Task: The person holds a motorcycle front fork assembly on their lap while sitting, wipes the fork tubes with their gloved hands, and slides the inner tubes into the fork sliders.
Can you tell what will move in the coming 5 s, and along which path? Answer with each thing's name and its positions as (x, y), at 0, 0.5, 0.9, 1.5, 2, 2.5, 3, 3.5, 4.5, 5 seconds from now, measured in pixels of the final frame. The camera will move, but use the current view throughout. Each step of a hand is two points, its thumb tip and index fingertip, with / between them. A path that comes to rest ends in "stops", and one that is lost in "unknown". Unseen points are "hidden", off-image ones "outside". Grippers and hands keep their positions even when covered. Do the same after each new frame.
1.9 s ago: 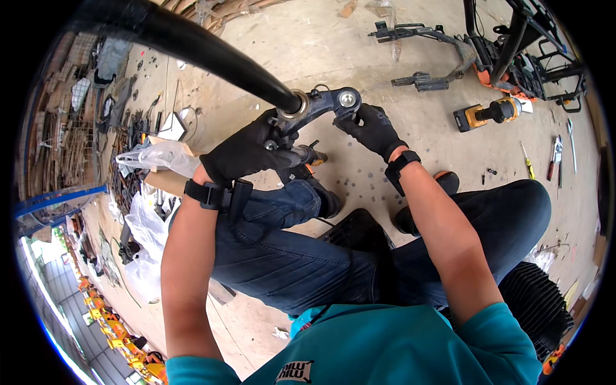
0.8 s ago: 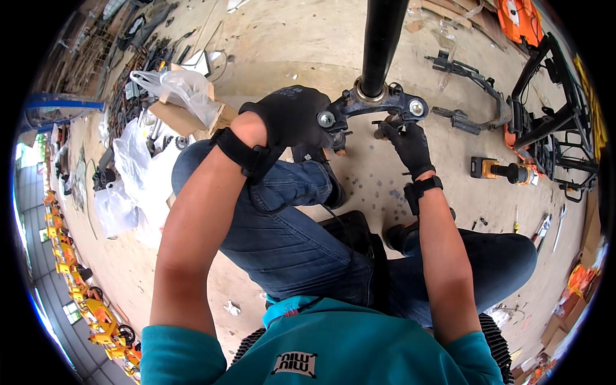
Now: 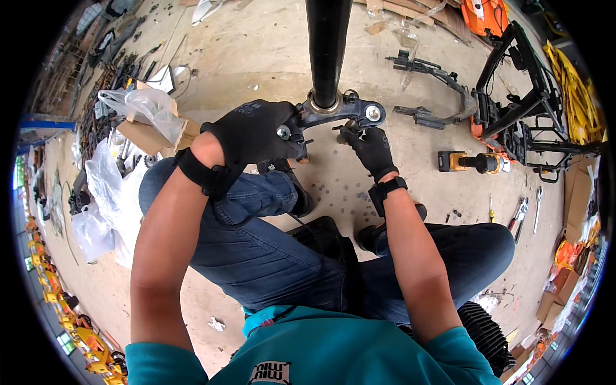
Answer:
left hand: (298, 150)/(290, 131) (300, 153)/(287, 133) (299, 152)/(289, 131) (300, 152)/(291, 130) (300, 155)/(291, 130) (300, 151)/(292, 128) (294, 150)/(285, 125) (277, 149)/(272, 129) (278, 135)/(279, 130) (280, 104)/(302, 128)
right hand: (343, 134)/(352, 132) (343, 135)/(351, 133) (343, 134)/(352, 131) (343, 134)/(352, 131) (342, 134)/(352, 131) (344, 137)/(351, 127) (364, 126)/(360, 91) (367, 127)/(361, 97) (365, 121)/(360, 94) (373, 105)/(362, 82)

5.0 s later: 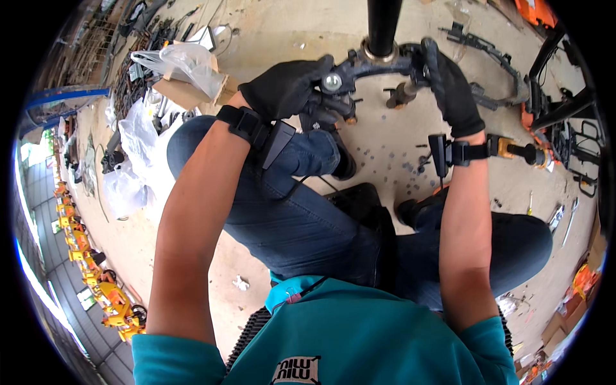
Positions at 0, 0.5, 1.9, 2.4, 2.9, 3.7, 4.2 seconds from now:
black motorcycle front fork assembly: (379, 64) (363, 65) (367, 76) (378, 76) (370, 83) (374, 72) (386, 72)
left hand: (328, 55)/(350, 84) (340, 67)/(343, 77) (325, 57)/(333, 59) (330, 54)/(346, 64) (322, 63)/(336, 69) (346, 57)/(361, 64) (352, 67)/(358, 68)
right hand: (428, 67)/(418, 40) (409, 59)/(406, 57) (420, 76)/(413, 50) (436, 42)/(406, 61) (417, 64)/(407, 57) (394, 97)/(400, 89) (398, 97)/(403, 98)

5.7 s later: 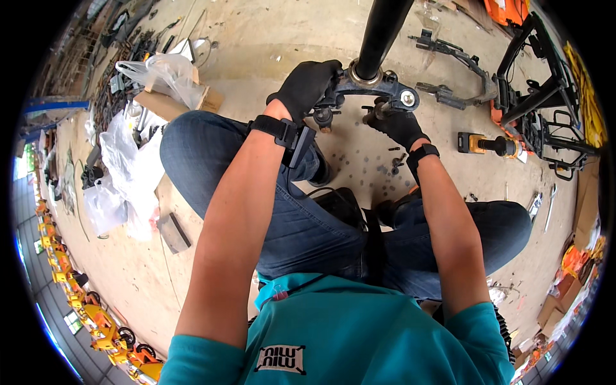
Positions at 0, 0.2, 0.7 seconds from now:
black motorcycle front fork assembly: (366, 85) (362, 84) (367, 71)
left hand: (333, 78)/(338, 75) (336, 77)/(341, 77) (354, 52)/(358, 64)

